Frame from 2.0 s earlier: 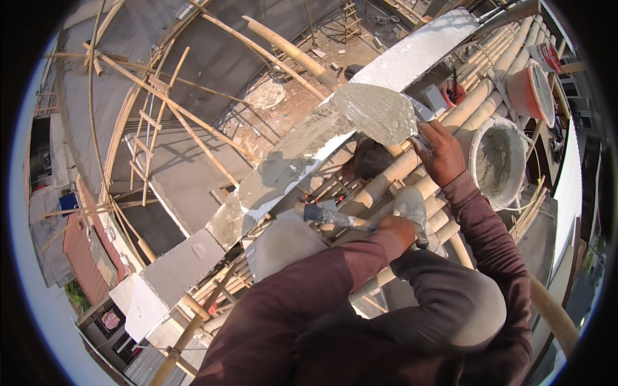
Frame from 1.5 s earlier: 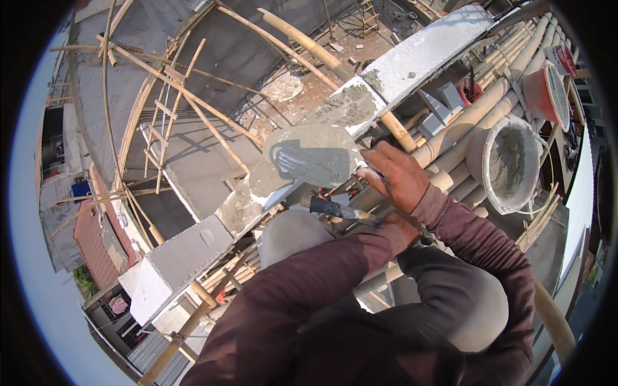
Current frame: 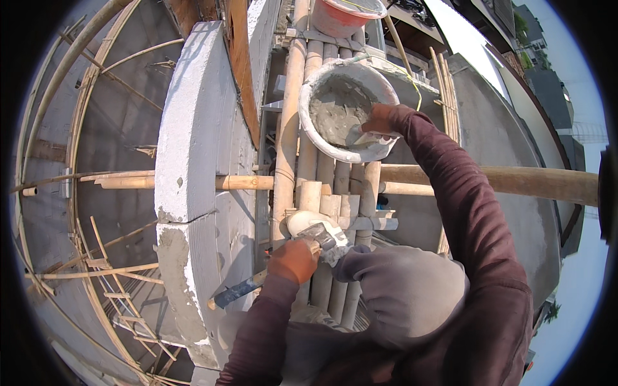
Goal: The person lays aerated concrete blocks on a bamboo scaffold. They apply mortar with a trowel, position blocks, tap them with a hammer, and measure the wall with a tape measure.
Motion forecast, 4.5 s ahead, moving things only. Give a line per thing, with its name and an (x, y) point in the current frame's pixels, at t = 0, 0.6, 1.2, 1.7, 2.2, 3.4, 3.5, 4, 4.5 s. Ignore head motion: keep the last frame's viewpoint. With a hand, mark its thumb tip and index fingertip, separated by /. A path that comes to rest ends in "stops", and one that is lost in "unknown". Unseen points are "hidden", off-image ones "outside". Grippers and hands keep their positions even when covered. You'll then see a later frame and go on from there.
mortar trowel with wooden handle: (355, 133) (274, 103) (232, 215) (216, 104) (353, 87) (207, 116) (213, 155) (205, 167) (204, 139)
hatchet hammer with taped handle: (270, 273) (271, 280) (278, 280) (275, 283) (275, 281) (275, 284) (273, 286) (276, 289) (275, 291)
left hand: (317, 252)/(308, 249) (327, 254)/(317, 255) (320, 259)/(320, 258) (318, 262)/(317, 260) (324, 258)/(317, 257) (322, 263)/(316, 260) (319, 263)/(313, 260) (319, 267)/(316, 265) (320, 271)/(316, 269)
right hand: (361, 129)/(374, 136) (325, 131)/(321, 138) (270, 207)/(251, 193) (253, 121)/(249, 103) (375, 118)/(383, 115) (251, 144)/(246, 124) (254, 169)/(244, 151) (253, 190)/(241, 167) (259, 146)/(235, 128)

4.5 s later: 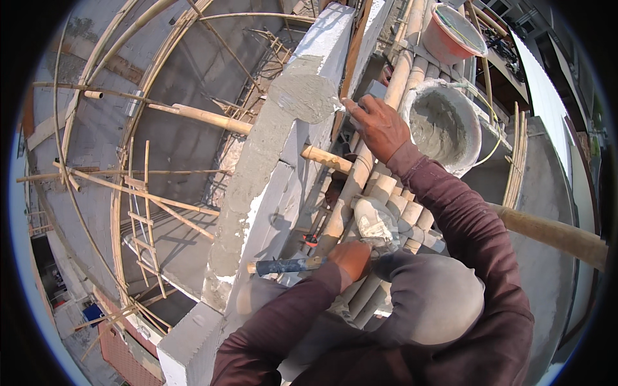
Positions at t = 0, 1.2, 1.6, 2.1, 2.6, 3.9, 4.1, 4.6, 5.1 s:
mortar trowel with wooden handle: (314, 98) (266, 265) (402, 115) (429, 147) (438, 151) (198, 367) outside (417, 204) (437, 157)
hatchet hammer with taped handle: (314, 262) (305, 290) (346, 266) (371, 278) (299, 381) outside outside outside (334, 372)
left hand: (364, 260)/(360, 258) (374, 273)/(372, 267) (370, 273)/(360, 271) (365, 300)/(354, 290) outside/(294, 383) outside outside outside (343, 376)/(332, 361)
right hand: (360, 125)/(346, 100) (311, 244)/(286, 239) (440, 174)/(438, 159) (434, 153)/(439, 158) (447, 180)/(444, 190) outside outside (420, 273)/(414, 261) (434, 218)/(435, 218)

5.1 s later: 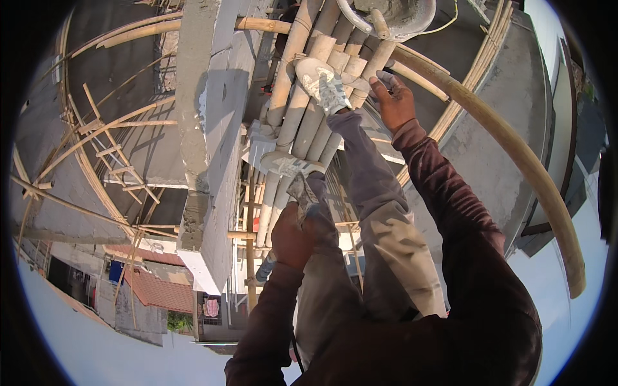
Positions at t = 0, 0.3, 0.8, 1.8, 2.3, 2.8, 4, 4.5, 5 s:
hatchet hammer with taped handle: (295, 217) (287, 102) (393, 173) (283, 212) (293, 197) (278, 196) stops
long white aerated concrete block: hidden hidden hidden hidden hidden (248, 130) (255, 81) (249, 98) (237, 136)
left hand: (309, 218)/(298, 206) (316, 115)/(309, 116) (291, 210)/(288, 208) (284, 206)/(289, 208) (293, 193)/(297, 199) (251, 125)/(238, 127) (262, 97)/(241, 92) (257, 125)/(230, 118) (250, 192)/(216, 186)
right hand: (370, 80)/(375, 77) (304, 206)/(306, 175) (395, 197)/(405, 189) (293, 195)/(297, 183) (278, 199)/(281, 182) (283, 202)/(283, 181) (300, 200)/(297, 170) (298, 189)/(304, 169) (301, 199)/(306, 165)

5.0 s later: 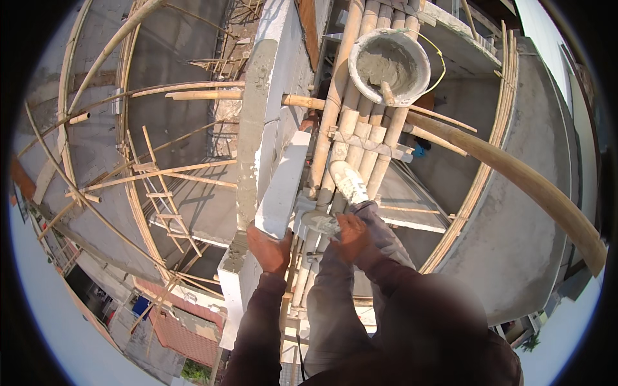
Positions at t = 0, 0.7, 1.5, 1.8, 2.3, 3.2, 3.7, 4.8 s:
long white aerated concrete block: (283, 185) (292, 278) (230, 194) (228, 199) (232, 201) (232, 196) (228, 215) (232, 141)
left hand: (289, 231)/(262, 222) (270, 356)/(247, 342) (250, 270)/(217, 269) (247, 257)/(213, 256) (247, 257)/(217, 256) (246, 264)/(213, 263) (246, 267)/(216, 263) unknown
right hand: (332, 242)/(337, 215) (332, 229)/(307, 218) (266, 100)/(209, 110) (250, 111)/(201, 120) (246, 125)/(208, 131) (242, 131)/(206, 132) (249, 118)/(204, 124) (262, 4)/(242, 11)

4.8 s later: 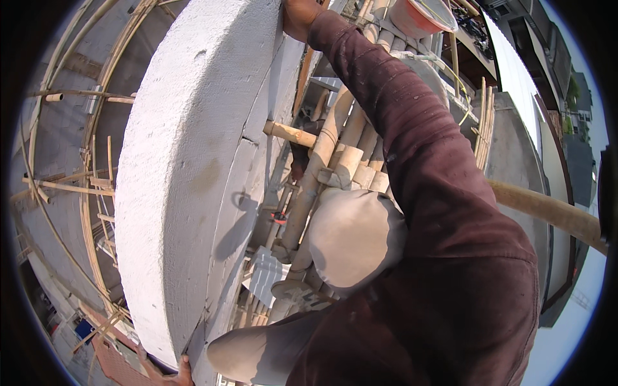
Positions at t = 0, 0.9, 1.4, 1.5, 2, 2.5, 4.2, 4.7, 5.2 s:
hatchet hammer with taped handle: hidden hidden hidden hidden hidden hidden (275, 329) (287, 323) (272, 339)
long white aerated concrete block: (188, 164) (209, 211) (233, 190) (213, 181) (210, 164) (205, 146) (200, 231) stops

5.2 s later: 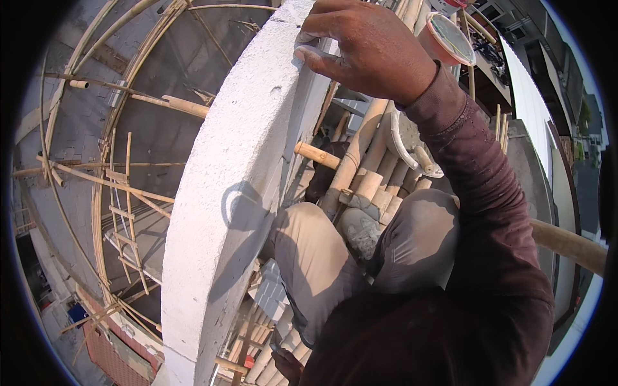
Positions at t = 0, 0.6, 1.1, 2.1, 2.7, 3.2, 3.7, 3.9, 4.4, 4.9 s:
hatchet hammer with taped handle: (278, 347) (265, 215) (403, 19) (365, 36) (358, 27) (303, 104) (303, 91) (343, 63) (265, 184) (214, 264)
long white aerated concrete block: (232, 174) (232, 174) (246, 132) (251, 121) (246, 125) (244, 138) (234, 181) (202, 240) (217, 233) (218, 208)
left hand: (284, 349)/(279, 349) (278, 266)/(296, 226) (254, 164)/(185, 127) (245, 181)/(187, 130) (249, 182)/(191, 132) (250, 179)/(192, 130) (257, 173)/(185, 131) (278, 215)/(164, 161) (212, 348)/(161, 325) (207, 345)/(162, 325)
right hand: (308, 57)/(308, 34) (358, 212)/(327, 172) (444, 52)/(433, 67) (385, 40)/(385, 59) (394, 51)/(391, 43) (399, 124)/(376, 66) (399, 131)/(374, 80) (426, 120)/(421, 87) (358, 211)/(322, 181) (311, 249)/(241, 239)

